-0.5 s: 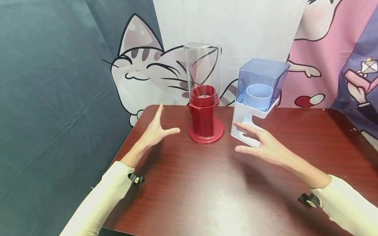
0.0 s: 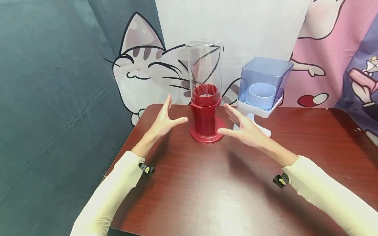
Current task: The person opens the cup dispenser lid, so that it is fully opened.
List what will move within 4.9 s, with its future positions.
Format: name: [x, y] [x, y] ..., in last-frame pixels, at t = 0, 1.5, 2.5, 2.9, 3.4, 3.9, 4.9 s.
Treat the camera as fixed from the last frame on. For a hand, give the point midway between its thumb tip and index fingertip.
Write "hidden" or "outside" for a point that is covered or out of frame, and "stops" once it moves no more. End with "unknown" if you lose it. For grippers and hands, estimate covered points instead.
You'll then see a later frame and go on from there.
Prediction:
red cup dispenser base: [206, 115] [206, 116] [207, 124] [213, 135] [221, 146] [223, 149] [223, 149]
clear cylindrical dispenser lid: [205, 72] [205, 72] [204, 76] [209, 83] [221, 91] [227, 95] [227, 97]
left hand: [177, 105] [197, 101] [195, 108] [198, 118] [207, 128] [210, 132] [209, 131]
right hand: [222, 117] [213, 97] [216, 105] [224, 115] [234, 129] [239, 134] [241, 134]

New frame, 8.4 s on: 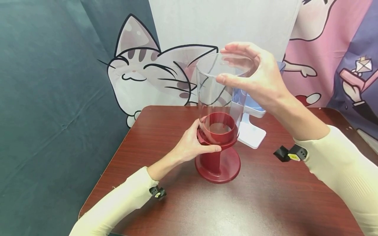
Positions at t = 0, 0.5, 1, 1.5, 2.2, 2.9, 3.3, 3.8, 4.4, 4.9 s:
red cup dispenser base: [218, 148] [218, 148] [218, 148] [218, 148] [218, 149] [206, 143] [199, 138] [190, 130] [178, 123] [168, 118]
clear cylindrical dispenser lid: [223, 96] [224, 95] [223, 96] [224, 93] [234, 86] [264, 87] [279, 88] [298, 93] [310, 99] [311, 105]
left hand: [215, 132] [215, 132] [215, 132] [214, 132] [215, 132] [202, 125] [194, 120] [183, 112] [170, 105] [161, 101]
right hand: [220, 62] [221, 60] [221, 61] [223, 56] [235, 39] unknown

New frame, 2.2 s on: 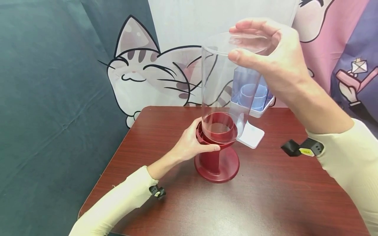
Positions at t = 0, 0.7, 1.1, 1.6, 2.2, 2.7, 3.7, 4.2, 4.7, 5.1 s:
red cup dispenser base: [217, 148] [205, 143] [198, 137] [189, 130] [177, 122] [168, 118] [155, 115] [153, 114] stops
clear cylindrical dispenser lid: [232, 86] [262, 87] [276, 88] [295, 93] [306, 99] [308, 105] [304, 108] [303, 110] stops
left hand: [214, 131] [201, 125] [193, 120] [182, 112] [169, 106] [160, 101] [147, 98] [144, 97] unknown

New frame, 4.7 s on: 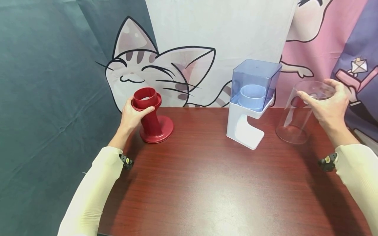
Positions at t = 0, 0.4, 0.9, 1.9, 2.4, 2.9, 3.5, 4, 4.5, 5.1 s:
white cup dispenser base: [246, 117] [246, 117] [246, 117] [246, 117] [246, 117] [246, 117] [246, 117] [246, 117] [246, 117] [239, 122]
translucent blue square dispenser lid: [255, 85] [255, 85] [255, 85] [255, 85] [255, 85] [255, 85] [255, 85] [255, 84] [254, 85] [245, 88]
right hand: [314, 86] [315, 89] [320, 87] [321, 67] [286, 66] [273, 68] [266, 72] [265, 74] [265, 74] [258, 76]

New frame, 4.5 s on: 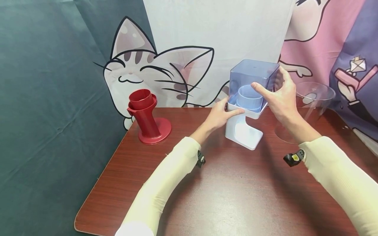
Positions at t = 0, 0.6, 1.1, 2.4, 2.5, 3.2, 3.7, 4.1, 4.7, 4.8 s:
white cup dispenser base: [245, 117] [237, 122] [226, 132] [219, 146] stops
translucent blue square dispenser lid: [252, 85] [243, 88] [231, 98] [219, 113] stops
left hand: [241, 105] [232, 109] [220, 120] [206, 134] [206, 134] [212, 131] stops
right hand: [263, 74] [256, 76] [245, 87] [233, 103] [233, 102] [229, 97] stops

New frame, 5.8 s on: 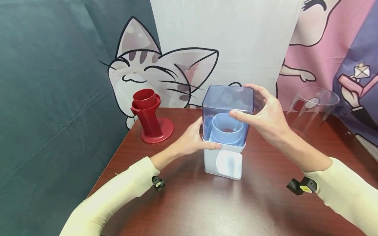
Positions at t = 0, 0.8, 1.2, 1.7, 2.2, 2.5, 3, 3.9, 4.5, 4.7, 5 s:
white cup dispenser base: [224, 147] [224, 146] [224, 147] [225, 147] [224, 146] [224, 147] [215, 143] [197, 119] [194, 114] stops
translucent blue square dispenser lid: [227, 113] [231, 111] [235, 108] [240, 105] [245, 102] [251, 103] [260, 101] [266, 98] [258, 107] [255, 109] [251, 114]
left hand: [218, 132] [218, 132] [218, 132] [218, 131] [218, 131] [217, 132] [208, 127] [187, 103] [186, 99] stops
right hand: [237, 99] [241, 96] [246, 92] [251, 89] [257, 85] [264, 85] [274, 83] [278, 83] [266, 93] [264, 96] [260, 101]

